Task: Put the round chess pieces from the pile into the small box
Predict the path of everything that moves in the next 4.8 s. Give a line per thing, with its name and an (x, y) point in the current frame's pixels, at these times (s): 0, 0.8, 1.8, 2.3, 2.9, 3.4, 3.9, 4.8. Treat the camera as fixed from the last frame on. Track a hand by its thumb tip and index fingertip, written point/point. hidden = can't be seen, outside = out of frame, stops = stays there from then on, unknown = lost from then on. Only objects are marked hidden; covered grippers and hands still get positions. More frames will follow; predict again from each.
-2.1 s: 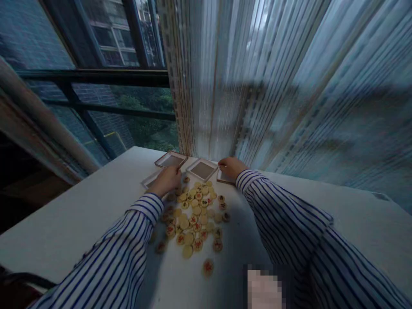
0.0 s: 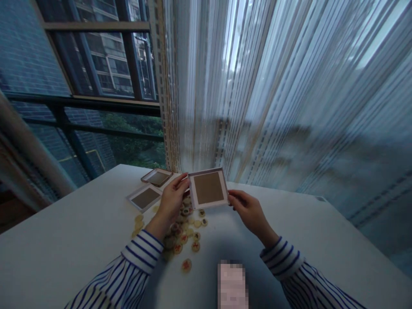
small white square box: (209, 188) (243, 228) (239, 232) stops
left hand: (190, 180)/(188, 174) (227, 225)/(224, 214) (223, 234)/(226, 223) (224, 237)/(227, 224) (225, 240)/(230, 225) (223, 241)/(229, 225) (218, 239)/(222, 228) (185, 261)/(185, 253)
right hand: (229, 197)/(226, 194) (267, 242)/(261, 233) (258, 242)/(253, 237) (259, 241)/(254, 237) (257, 251)/(254, 236) (256, 249)/(254, 236) (258, 246)/(257, 234) (258, 246)/(256, 234)

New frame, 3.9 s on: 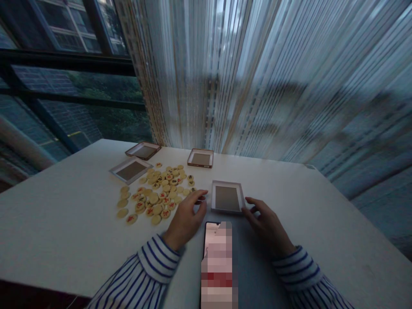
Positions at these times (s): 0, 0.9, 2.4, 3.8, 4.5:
round wooden chess piece with black character: hidden hidden hidden (177, 191) (212, 191)
left hand: (204, 203)/(208, 193) (171, 224)/(171, 217) (166, 193)/(175, 187) (174, 187)/(178, 186) (209, 190)/(215, 182)
right hand: (244, 208)/(245, 198) (244, 207)/(243, 197) (190, 206)/(185, 205) (179, 198)/(174, 189) (215, 199)/(212, 190)

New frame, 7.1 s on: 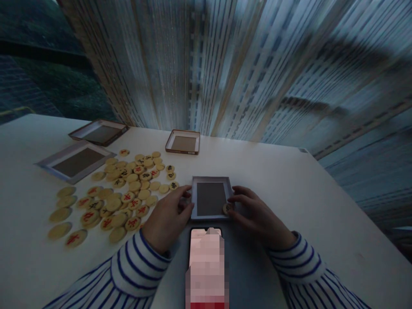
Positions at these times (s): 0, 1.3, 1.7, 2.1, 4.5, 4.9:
right hand: (228, 210)/(226, 202) (230, 207)/(222, 206) (232, 207)/(223, 206) (229, 210)/(222, 207) (233, 211)/(220, 213) (237, 202)/(229, 195)

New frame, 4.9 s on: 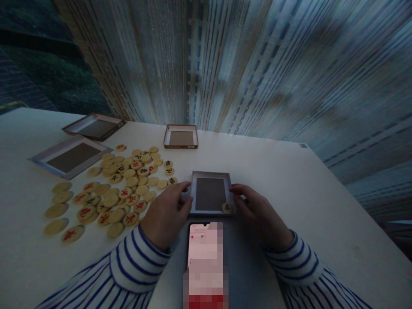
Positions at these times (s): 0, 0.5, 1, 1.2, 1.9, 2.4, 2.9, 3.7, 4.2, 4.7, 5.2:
left hand: (190, 197)/(193, 185) (222, 205)/(222, 210) (225, 206)/(226, 212) (226, 206)/(227, 211) (228, 206)/(226, 212) (191, 198)/(194, 193) (185, 206)/(189, 197) (139, 254)/(149, 249) (66, 247)/(81, 229) (109, 224)/(116, 217) (99, 219)/(106, 208)
right hand: (236, 197)/(228, 191) (236, 200)/(227, 189) (236, 201)/(227, 189) (236, 201)/(226, 190) (236, 201)/(226, 190) (234, 201)/(227, 188) (234, 199)/(228, 188) (232, 200)/(229, 199) (194, 225)/(192, 223) (155, 232)/(152, 230) (147, 226)/(140, 223)

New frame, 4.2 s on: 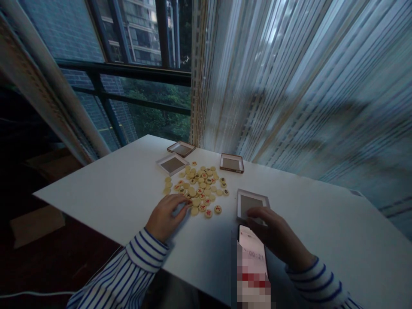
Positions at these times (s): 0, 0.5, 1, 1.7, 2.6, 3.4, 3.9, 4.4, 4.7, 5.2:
round wooden chess piece with black character: hidden hidden hidden (212, 197) (213, 197) (225, 193) (256, 198) (262, 205) (263, 206) (265, 210)
left hand: (188, 205)/(190, 200) (197, 204)/(199, 202) (202, 197)/(201, 193) (212, 190)/(214, 197) (213, 189)/(213, 195) (222, 190)/(223, 190) (258, 195)/(259, 197) (263, 202)/(263, 202) (262, 203)/(262, 203) (253, 205)/(255, 204)
right hand: (250, 220)/(247, 219) (227, 214)/(224, 213) (224, 208)/(220, 206) (214, 202)/(211, 193) (214, 203)/(216, 196) (228, 199)/(227, 191) (256, 205)/(256, 197) (262, 210)/(262, 200) (262, 211)/(261, 203) (267, 214)/(265, 207)

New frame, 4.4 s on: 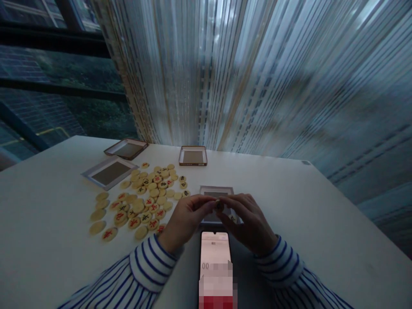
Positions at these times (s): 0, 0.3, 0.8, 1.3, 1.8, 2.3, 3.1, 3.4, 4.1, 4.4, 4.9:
round wooden chess piece with black character: (220, 206) (221, 207) (227, 208) (223, 213) (222, 218) stops
left hand: (218, 204)/(220, 202) (218, 206)/(219, 205) (211, 207)/(214, 205) (215, 215)/(222, 209) (218, 222)/(226, 214) (218, 221)/(225, 213) (217, 222)/(224, 215) (218, 222)/(226, 216) (218, 221)/(225, 215) (216, 224)/(223, 213) (217, 221)/(223, 209)
right hand: (220, 213)/(218, 200) (221, 213)/(218, 203) (229, 212)/(226, 204) (226, 219)/(224, 212) (225, 220)/(222, 215) (229, 221)/(225, 214) (238, 216)/(234, 213) (238, 217)/(233, 215) (238, 217)/(233, 213) (240, 216)/(230, 204) (241, 213)/(232, 202)

